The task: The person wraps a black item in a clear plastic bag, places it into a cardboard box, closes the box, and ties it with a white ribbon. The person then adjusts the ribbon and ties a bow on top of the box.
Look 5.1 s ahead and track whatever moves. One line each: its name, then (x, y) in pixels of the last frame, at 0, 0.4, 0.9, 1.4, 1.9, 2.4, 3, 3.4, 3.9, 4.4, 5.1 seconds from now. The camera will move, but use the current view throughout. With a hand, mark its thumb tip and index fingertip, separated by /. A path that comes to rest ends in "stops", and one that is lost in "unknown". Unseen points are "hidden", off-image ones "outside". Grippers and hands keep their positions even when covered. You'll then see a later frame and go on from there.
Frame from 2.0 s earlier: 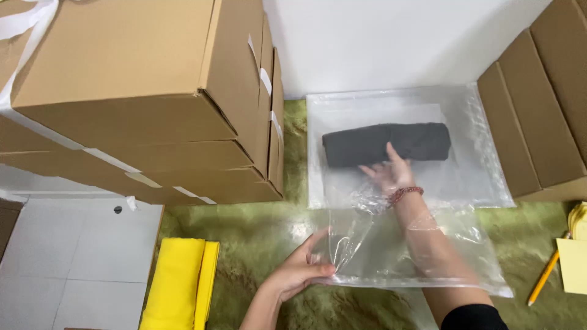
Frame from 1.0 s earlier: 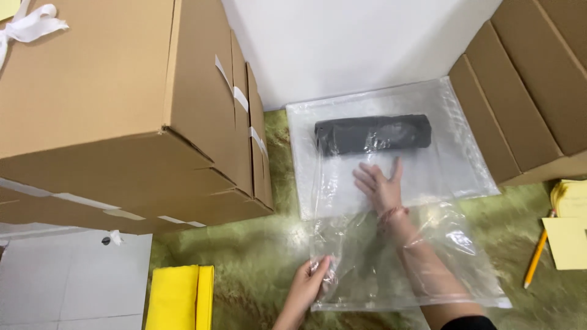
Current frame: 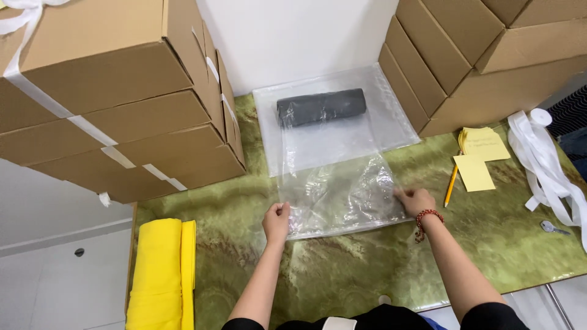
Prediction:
clear plastic zip bag: (334, 160) (335, 175) (332, 179) (332, 179) (332, 179) (332, 179) (332, 176) (327, 175) (324, 170) (327, 175) (331, 164)
left hand: (288, 205)/(288, 210) (289, 223)/(271, 216) (318, 138)/(306, 115) (321, 158)/(317, 141) (300, 171)/(288, 149) (315, 211)/(299, 188) (360, 256)/(359, 229) (376, 206)/(377, 184) (379, 177)/(377, 184) (367, 193)/(364, 201) (317, 214)/(313, 216)
right hand: (388, 191)/(397, 197) (391, 214)/(405, 203) (335, 129)/(342, 107) (320, 158)/(320, 139) (365, 157)/(370, 143) (363, 195)/(371, 179) (407, 213)/(407, 202) (388, 196)/(386, 190) (382, 174)/(381, 180) (372, 183)/(368, 187) (396, 171)/(394, 177)

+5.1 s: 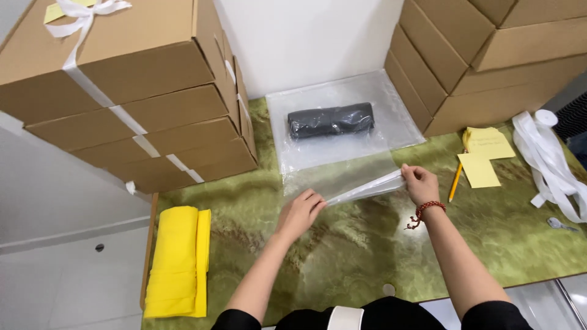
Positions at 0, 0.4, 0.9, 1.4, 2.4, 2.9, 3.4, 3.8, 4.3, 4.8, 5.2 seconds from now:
black rolled cloth: (330, 120) (330, 120) (330, 120) (330, 118) (336, 153) (337, 164) (338, 172) (342, 181) (344, 182) (345, 195) (344, 190)
clear plastic zip bag: (339, 160) (338, 160) (339, 168) (337, 167) (339, 173) (339, 184) (342, 194) (345, 200) (347, 200) (348, 203) (346, 199)
left hand: (325, 204)/(321, 207) (281, 204)/(278, 209) (283, 184)/(278, 182) (288, 163)/(288, 167) (285, 193)/(285, 203) (291, 219)/(289, 224) (294, 217)/(290, 218) (287, 188)/(282, 188) (302, 170)/(295, 176) (299, 177)/(295, 178) (291, 168)/(288, 171)
right hand: (402, 167)/(400, 173) (417, 163)/(414, 177) (408, 171)/(407, 172) (390, 162)/(390, 164) (407, 194)/(405, 197) (402, 223)/(406, 225) (406, 227)/(411, 228) (399, 181)/(406, 187) (380, 162)/(383, 166) (383, 170)/(385, 171) (391, 158)/(394, 161)

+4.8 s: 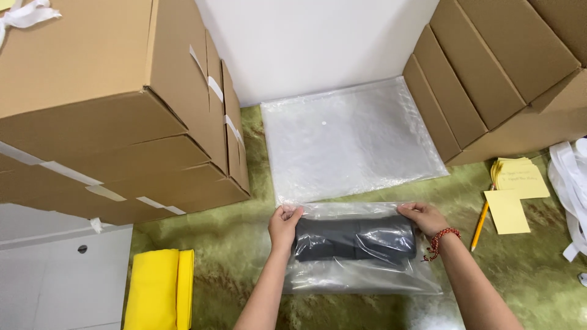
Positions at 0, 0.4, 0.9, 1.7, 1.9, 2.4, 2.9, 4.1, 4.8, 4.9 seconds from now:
left hand: (301, 210)/(296, 210) (293, 206)/(288, 205) (282, 205)/(281, 204) (389, 267)/(395, 236) (374, 247)/(366, 218) (300, 221)/(291, 229) (304, 222)/(296, 222) (353, 238)/(339, 221) (341, 251)/(325, 221) (360, 270)/(348, 233)
right hand: (400, 212)/(401, 210) (411, 198)/(413, 199) (412, 196)/(415, 198) (405, 194)/(408, 202) (407, 191)/(406, 201) (400, 211)/(402, 212) (400, 218)/(405, 216) (357, 227)/(357, 218) (369, 235)/(374, 212) (353, 249)/(355, 224)

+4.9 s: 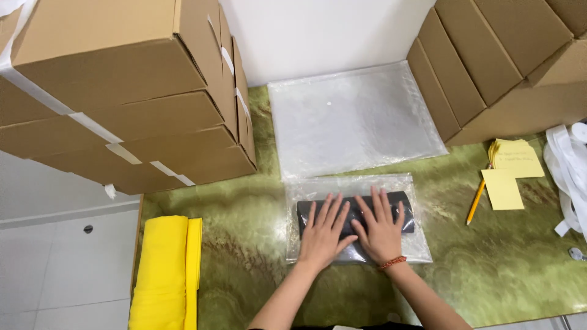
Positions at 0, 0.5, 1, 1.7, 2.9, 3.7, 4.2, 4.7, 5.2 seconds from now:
brown cardboard mailer box: hidden outside outside outside outside outside outside (429, 112) (373, 174)
left hand: (359, 237)/(349, 202) (325, 249)/(314, 216) (371, 149)/(375, 133) (385, 135)/(393, 129) (374, 98)/(381, 91) (399, 93)/(374, 60) (471, 117)/(379, 58) (310, 146)/(300, 129) (295, 180)/(296, 188)
right hand: (353, 219)/(355, 196) (374, 242)/(393, 209) (543, 78)/(570, 63) outside/(586, 4) outside (576, 56)/outside (457, 152)/(528, 142) (532, 185)/(503, 187) (439, 216)/(438, 222)

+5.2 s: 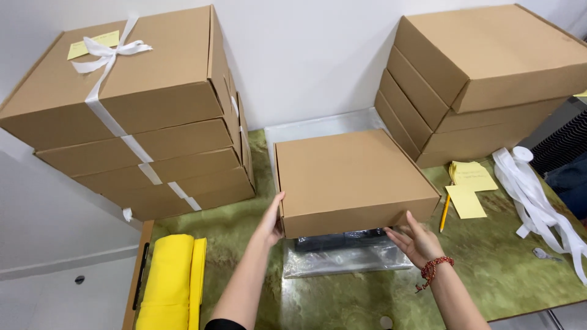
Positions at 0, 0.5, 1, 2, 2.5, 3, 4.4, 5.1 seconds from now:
black rolled cloth: (339, 241) (339, 241) (339, 241) (339, 241) (341, 231) (338, 235) (374, 306) (374, 306)
clear plastic zip bag: (345, 257) (345, 257) (345, 257) (345, 257) (342, 232) (340, 236) (373, 311) (375, 313)
brown cardboard mailer box: (351, 182) (354, 187) (346, 161) (340, 157) (344, 144) (343, 137) (341, 159) (341, 159)
left hand: (288, 187)/(290, 202) (277, 189)/(293, 196) (280, 188)/(275, 190) (265, 196)/(268, 191) (265, 185)/(266, 177) (265, 178)/(266, 169) (306, 281)/(294, 272) (325, 300)/(308, 291)
right hand: (406, 209)/(412, 223) (408, 213)/(414, 214) (388, 76)/(383, 78) (409, 232)/(412, 235) (376, 224)/(388, 226) (370, 232)/(376, 231) (432, 290)/(429, 284) (425, 303)/(426, 293)

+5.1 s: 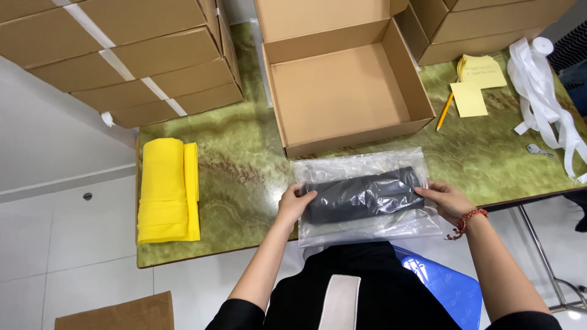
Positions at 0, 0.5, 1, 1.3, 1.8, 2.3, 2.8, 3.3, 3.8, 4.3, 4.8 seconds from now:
black rolled cloth: (363, 195) (379, 181) (365, 103) (349, 86) (342, 80) (339, 89) (338, 92) (340, 84) (336, 93) stops
clear plastic zip bag: (364, 197) (378, 179) (365, 100) (349, 86) (341, 89) (341, 95) (342, 94) (342, 93) (338, 98) stops
brown cardboard mailer box: (339, 87) (339, 87) (339, 87) (339, 87) (339, 87) (339, 87) (339, 87) (339, 87) (339, 87) (333, 31) (340, 50)
left hand: (317, 192)/(301, 187) (327, 191)/(311, 172) (300, 98)/(280, 88) (298, 93)/(283, 78) (336, 86)/(327, 68) (329, 88)/(309, 72) (327, 82)/(292, 77) (346, 74)/(329, 64) (311, 77)/(296, 69) (284, 8)/outside (276, 24)/(263, 16)
right hand: (412, 190)/(414, 184) (436, 169)/(434, 160) (427, 79)/(439, 59) (396, 66)/(399, 57) (362, 65)/(369, 51) (353, 75)/(361, 61) (352, 73)/(373, 57) (354, 77)/(363, 61) (355, 75)/(373, 59) (388, 89)/(395, 82) (394, 98)/(401, 90)

